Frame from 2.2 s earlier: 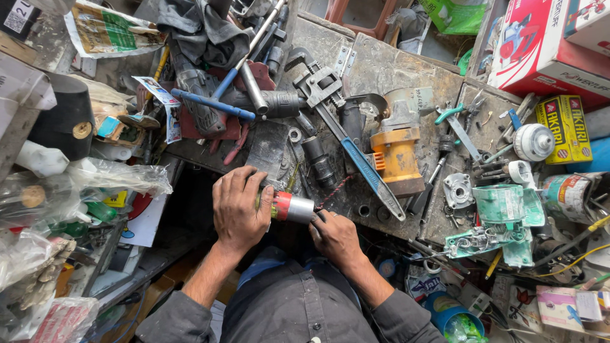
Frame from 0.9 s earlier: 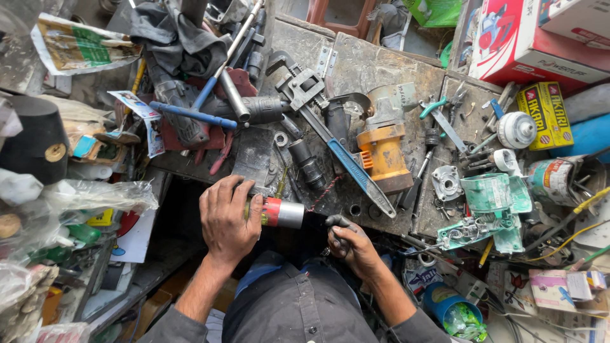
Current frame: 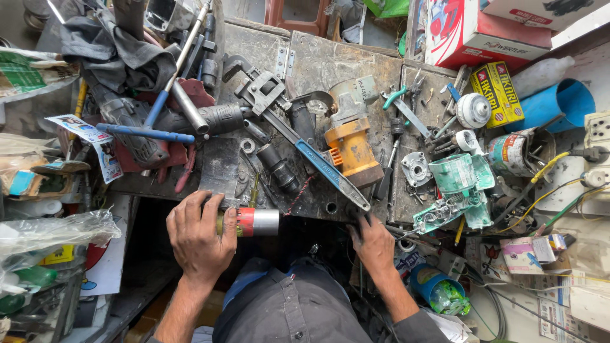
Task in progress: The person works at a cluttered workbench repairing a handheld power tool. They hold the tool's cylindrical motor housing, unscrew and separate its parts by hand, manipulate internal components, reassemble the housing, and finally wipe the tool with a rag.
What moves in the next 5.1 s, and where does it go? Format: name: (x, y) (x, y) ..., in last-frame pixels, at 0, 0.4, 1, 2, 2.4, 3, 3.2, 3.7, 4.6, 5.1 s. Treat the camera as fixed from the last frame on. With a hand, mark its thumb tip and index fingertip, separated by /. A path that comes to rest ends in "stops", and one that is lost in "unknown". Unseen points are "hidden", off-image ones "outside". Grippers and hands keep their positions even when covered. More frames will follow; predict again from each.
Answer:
black cylindrical housing: (278, 168) (278, 168) (278, 168) (278, 168) (278, 168) (270, 158) (274, 163) (293, 210) (299, 226) (279, 220)
dark metal ring-ended piece: (358, 220) (349, 228) (323, 224) (290, 216) (336, 226) hidden hidden hidden hidden hidden
left hand: (233, 209)/(219, 195) (234, 210)/(219, 195) (234, 207)/(220, 194) (236, 208)/(222, 193) (236, 208)/(221, 194) (235, 207)/(220, 193) (237, 204)/(221, 189) (283, 185)/(281, 174) (287, 197)/(297, 204) (264, 195)/(265, 195)
right hand: (350, 227)/(358, 214) (349, 229)/(347, 224) (324, 227)/(318, 226) (290, 224)/(278, 220) (326, 223)/(332, 212) (275, 186)/(284, 153) (273, 179)/(288, 151) (314, 199)/(297, 207) (327, 254)/(324, 212) (330, 228)/(346, 209)

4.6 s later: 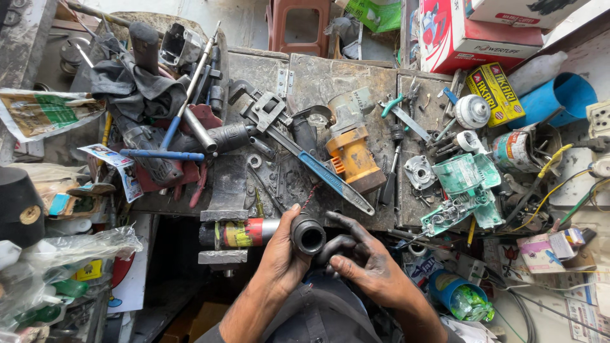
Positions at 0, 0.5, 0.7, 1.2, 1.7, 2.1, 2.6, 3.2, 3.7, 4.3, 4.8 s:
black cylindrical housing: (307, 233) (287, 229) (286, 229) (286, 229) (262, 224) (269, 233) (275, 233) (286, 233) (288, 228) (293, 229) (296, 233)
small steel piston: (337, 214) (337, 214) (337, 215) (341, 236) (350, 237) (333, 243) (332, 248) (314, 252) (326, 247) (319, 249) (318, 265)
left hand: (294, 207)/(305, 213) (273, 206)/(274, 206) (270, 207)/(271, 203) (272, 208)/(275, 204) (243, 205)/(249, 202) (252, 213)/(256, 209) (259, 214)/(260, 209) (270, 213)/(271, 211) (273, 211)/(273, 207) (283, 211)/(279, 211) (292, 212)/(285, 208)
right hand: (335, 259)/(330, 219) (340, 236)/(355, 217) (328, 224)/(338, 206) (344, 242)/(341, 226) (359, 244)/(351, 227) (340, 251)/(336, 230) (334, 260)/(335, 234) (312, 265)/(322, 238) (330, 250)/(332, 233) (322, 269)/(329, 247) (327, 277)/(324, 243)

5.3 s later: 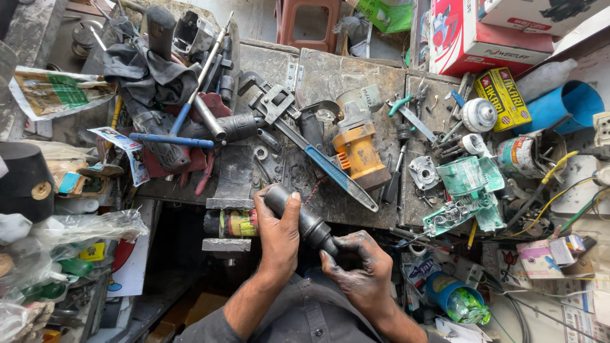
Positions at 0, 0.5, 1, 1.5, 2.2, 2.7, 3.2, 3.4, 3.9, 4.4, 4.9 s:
black cylindrical housing: (300, 217) (299, 219) (307, 221) (319, 214) (324, 220) (319, 223) (320, 223) (320, 223) (320, 224) (320, 221) (318, 217)
left hand: (295, 196)/(282, 191) (298, 198)/(284, 191) (309, 201)/(297, 194) (334, 209)/(315, 188) (278, 211)/(276, 186) (290, 244)/(291, 204) (301, 240)/(297, 214) (301, 240)/(297, 215) (300, 246)/(299, 212) (302, 237)/(296, 214) (298, 236)/(298, 206)
right hand: (323, 256)/(335, 242) (320, 261)/(331, 248) (327, 259)/(338, 250) (334, 241)/(330, 220) (317, 228)/(318, 216) (313, 229)/(313, 217) (318, 230)/(316, 216) (322, 231)/(323, 211) (318, 225)/(317, 216) (317, 231)/(318, 213) (317, 228)/(317, 209)

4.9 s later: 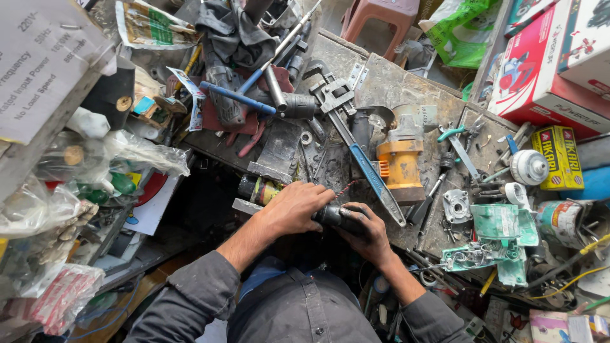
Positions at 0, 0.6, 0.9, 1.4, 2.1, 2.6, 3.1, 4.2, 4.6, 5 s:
right hand: (337, 228)/(343, 210) (335, 229)/(338, 208) (338, 228)/(342, 208) (339, 228)/(343, 214) (335, 229)/(339, 206) (343, 207)/(337, 218) (335, 228)/(339, 207) (336, 228)/(338, 212) (333, 232)/(340, 209) (347, 206)/(338, 218)

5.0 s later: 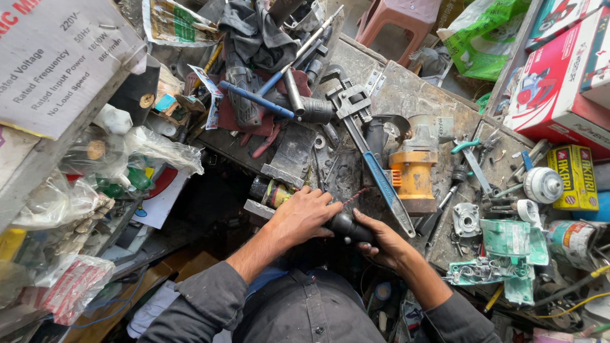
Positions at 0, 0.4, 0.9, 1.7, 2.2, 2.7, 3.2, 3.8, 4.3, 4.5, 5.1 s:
black cylindrical housing: (350, 228) (346, 225) (346, 227) (343, 230) (339, 227) (339, 222) (339, 219) (339, 216) (342, 213) (338, 212) (335, 209)
left hand: (329, 236)/(334, 210) (324, 237)/(333, 208) (326, 236)/(331, 211) (322, 237)/(334, 207) (322, 239)/(330, 207) (321, 234)/(327, 207) (319, 227)/(327, 204) (322, 226)/(329, 207) (323, 218)/(332, 206) (321, 223)/(330, 205) (315, 220)/(324, 202)
right hand: (356, 212)/(345, 223) (342, 236)/(347, 213) (342, 238)/(348, 214) (345, 216)/(337, 227) (342, 214)/(334, 227) (341, 209)/(334, 221) (336, 217)/(337, 217) (338, 235)/(343, 208) (342, 228)/(347, 208) (343, 218)/(348, 204) (336, 225)/(341, 213)

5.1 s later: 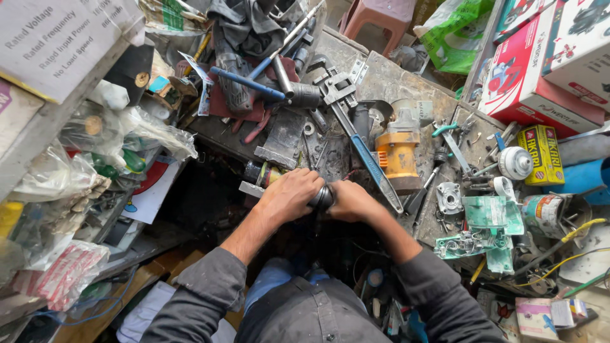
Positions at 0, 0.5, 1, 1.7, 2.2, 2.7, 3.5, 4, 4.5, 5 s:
left hand: (306, 207)/(315, 188) (310, 207)/(319, 189) (312, 208)/(322, 189) (311, 210)/(320, 191) (310, 210)/(320, 190) (310, 207)/(320, 189) (310, 206)/(318, 188) (300, 180)/(293, 155) (295, 176)/(290, 154) (295, 176)/(292, 153)
right hand: (327, 212)/(332, 200) (336, 206)/(338, 197) (335, 208)/(337, 195) (328, 221)/(333, 206) (333, 216)/(336, 205) (331, 216)/(334, 204) (334, 205)/(336, 185) (328, 209)/(335, 192) (327, 214)/(331, 190) (324, 215)/(328, 196)

